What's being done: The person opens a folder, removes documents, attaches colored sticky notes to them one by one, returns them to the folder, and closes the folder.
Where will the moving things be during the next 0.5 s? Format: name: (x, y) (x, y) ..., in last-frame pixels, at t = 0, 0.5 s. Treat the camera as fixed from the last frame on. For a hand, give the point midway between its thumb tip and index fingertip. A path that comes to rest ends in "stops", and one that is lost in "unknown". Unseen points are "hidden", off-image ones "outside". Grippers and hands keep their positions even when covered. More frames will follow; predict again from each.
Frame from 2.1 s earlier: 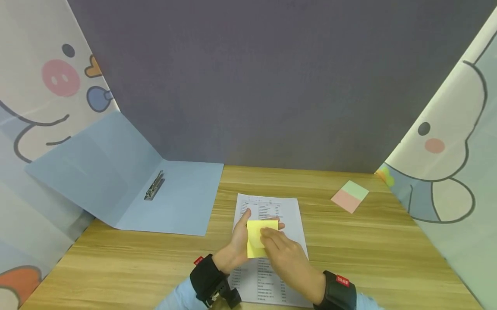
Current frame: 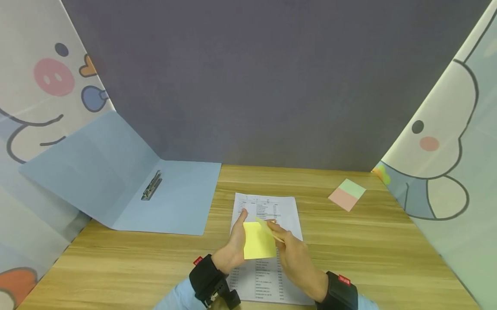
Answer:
yellow sticky note pad: (259, 240) (256, 225)
left hand: (256, 219) (253, 205)

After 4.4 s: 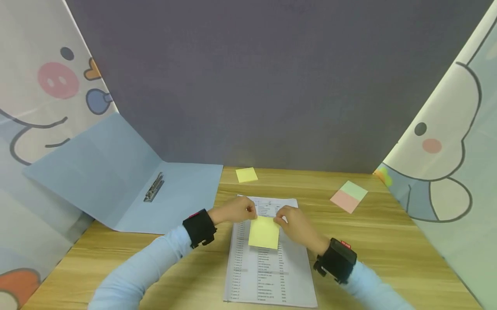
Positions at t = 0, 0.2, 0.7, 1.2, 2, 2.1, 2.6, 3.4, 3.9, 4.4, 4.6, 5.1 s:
single yellow sticky note: (264, 232) (266, 225) (267, 220) stops
left hand: (254, 222) (255, 216) (254, 212) (255, 212) (255, 207) (256, 207) (254, 210) stops
right hand: (275, 226) (277, 219) (275, 215) (275, 213) (274, 211) (274, 212) (274, 212) (273, 211) (268, 211) (270, 212) (273, 213) (277, 211)

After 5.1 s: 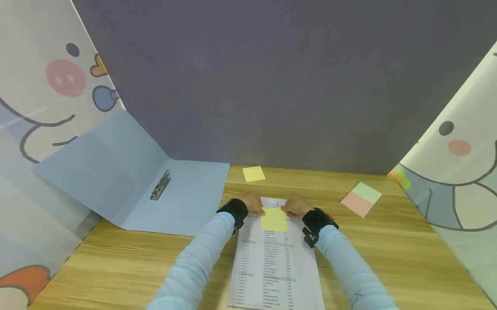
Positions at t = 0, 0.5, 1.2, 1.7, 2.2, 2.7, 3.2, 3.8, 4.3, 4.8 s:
left hand: (261, 215) (261, 217) (262, 216) (263, 217) (266, 218) (262, 210) (266, 213) (262, 218) (262, 236) (260, 293)
right hand: (284, 213) (271, 215) (280, 216) (282, 218) (277, 215) (286, 210) (281, 208) (282, 215) stops

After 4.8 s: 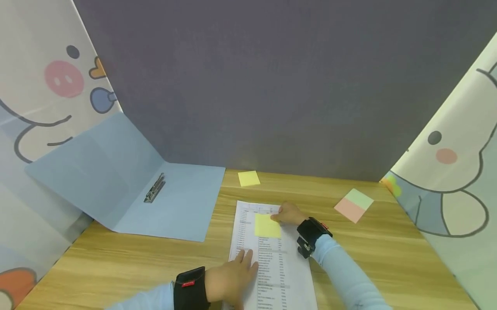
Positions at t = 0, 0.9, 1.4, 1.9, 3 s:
printed paper sheet: (269, 251) (268, 252) (263, 245) stops
left hand: (252, 296) (250, 298) (244, 286) (255, 297) (271, 296)
right hand: (276, 221) (295, 250) (292, 298) (293, 305) (292, 298)

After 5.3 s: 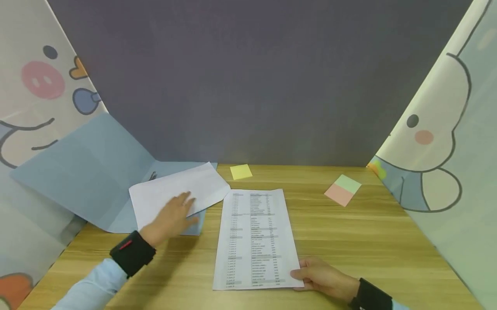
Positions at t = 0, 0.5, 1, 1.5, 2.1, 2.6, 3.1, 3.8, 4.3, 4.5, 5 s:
pink sticky note pad: (339, 195) (339, 195) (339, 195) (339, 195) (339, 195) (335, 194) (324, 200) (322, 202) (320, 206) (316, 208) (291, 210)
left hand: (189, 214) (232, 265) (232, 263) (232, 262) (233, 263) (235, 277) unknown

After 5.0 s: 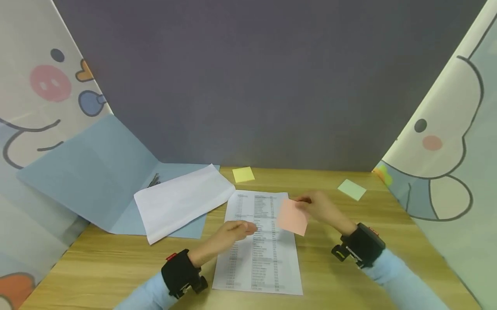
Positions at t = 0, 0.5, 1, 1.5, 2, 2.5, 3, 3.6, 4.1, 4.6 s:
pink sticky note pad: (293, 216) (267, 237) (260, 234) (257, 229) (257, 229) (257, 232) (255, 236) (256, 243) stops
left hand: (253, 230) (267, 219) (263, 213) (262, 209) (262, 210) (262, 211) (259, 215) (258, 218) stops
right hand: (297, 207) (266, 222) (262, 226) (253, 242) (254, 244) (258, 241) (255, 239) (259, 240) (265, 243) (270, 244)

